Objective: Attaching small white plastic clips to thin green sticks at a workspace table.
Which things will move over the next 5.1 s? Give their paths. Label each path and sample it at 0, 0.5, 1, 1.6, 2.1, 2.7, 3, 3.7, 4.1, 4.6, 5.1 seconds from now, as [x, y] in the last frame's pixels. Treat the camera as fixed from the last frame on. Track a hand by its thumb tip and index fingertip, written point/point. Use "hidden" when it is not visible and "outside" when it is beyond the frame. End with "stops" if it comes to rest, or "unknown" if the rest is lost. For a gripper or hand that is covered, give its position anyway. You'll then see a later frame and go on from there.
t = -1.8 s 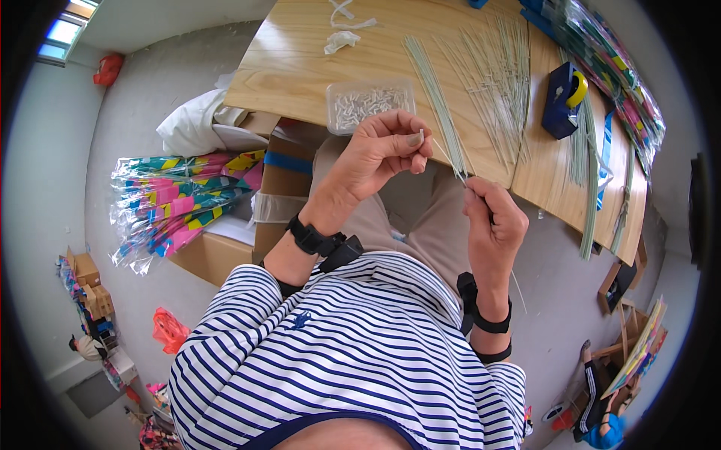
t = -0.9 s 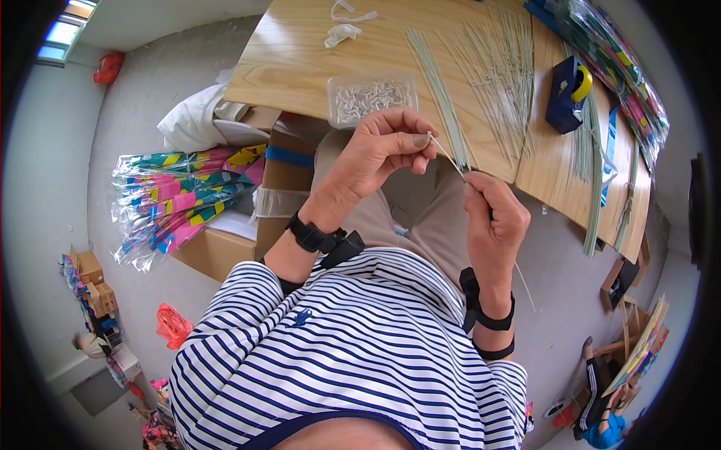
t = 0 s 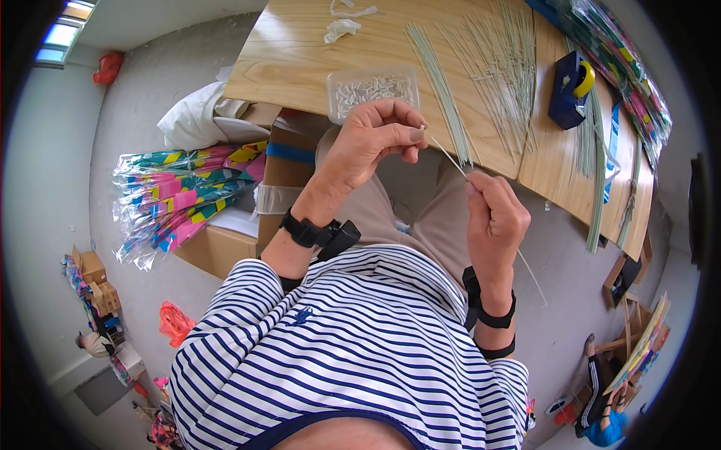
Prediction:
thin green stick: [483, 199] [483, 198] [482, 200] [478, 200] [465, 195] [446, 164] [436, 144] [496, 78] hidden hidden hidden
small white plastic clip: [424, 128] [428, 132] [428, 134] [431, 137] [424, 143] [405, 126] [442, 151] hidden hidden hidden hidden
thin green stick: hidden hidden hidden hidden hidden hidden hidden hidden hidden [472, 152] [487, 179]
small white plastic clip: hidden hidden hidden hidden hidden hidden hidden hidden hidden [395, 75] [431, 114]
left hand: [419, 133]/[420, 127] [419, 134]/[425, 121] [420, 138]/[425, 125] [424, 139]/[430, 123] [419, 136]/[419, 113] [400, 125]/[397, 105] [438, 144]/[436, 131] [403, 106]/[402, 104] [391, 93]/[391, 91] [389, 74]/[391, 73] [428, 114]/[430, 116]
right hand: [476, 186]/[473, 179] [475, 183]/[472, 176] [474, 184]/[471, 176] [471, 186]/[468, 177] [458, 185]/[459, 180] [469, 184]/[470, 181] [453, 156]/[453, 156] [485, 84]/[489, 82] [456, 103]/[460, 106] [466, 146]/[470, 147] [482, 160]/[482, 157]

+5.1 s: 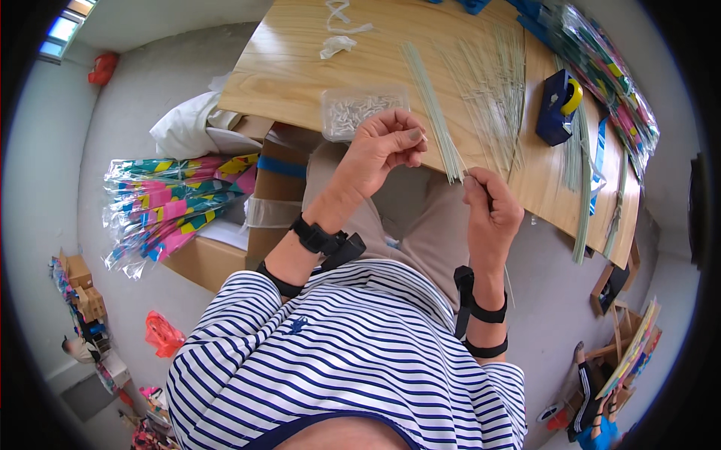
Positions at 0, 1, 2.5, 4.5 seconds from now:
thin green stick: [475, 196] [473, 199] [468, 209] [443, 186]
small white plastic clip: [422, 134] [437, 172] [419, 154] [390, 136]
left hand: [420, 134]/[421, 135] [430, 163]/[430, 162] [410, 157]/[415, 148] [386, 136]/[386, 136]
right hand: [470, 178]/[470, 175] [450, 176]/[446, 175] [452, 195]/[446, 179] [454, 197]/[453, 193]

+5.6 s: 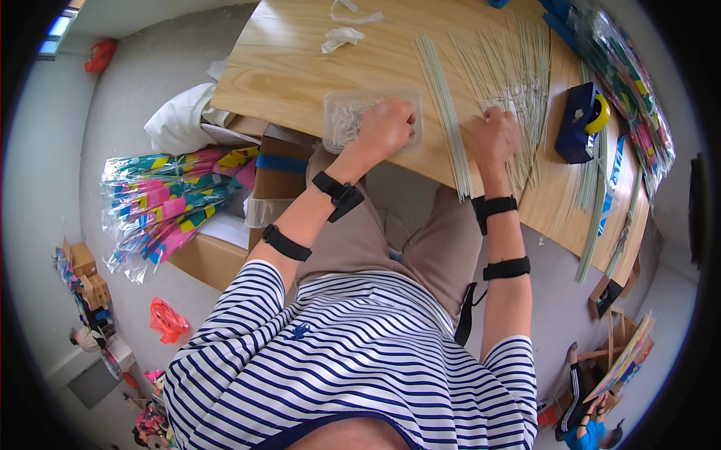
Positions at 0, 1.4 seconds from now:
left hand: [408, 125]/[409, 121] [384, 127]/[388, 129]
right hand: [483, 120]/[488, 114] [468, 121]/[470, 122]

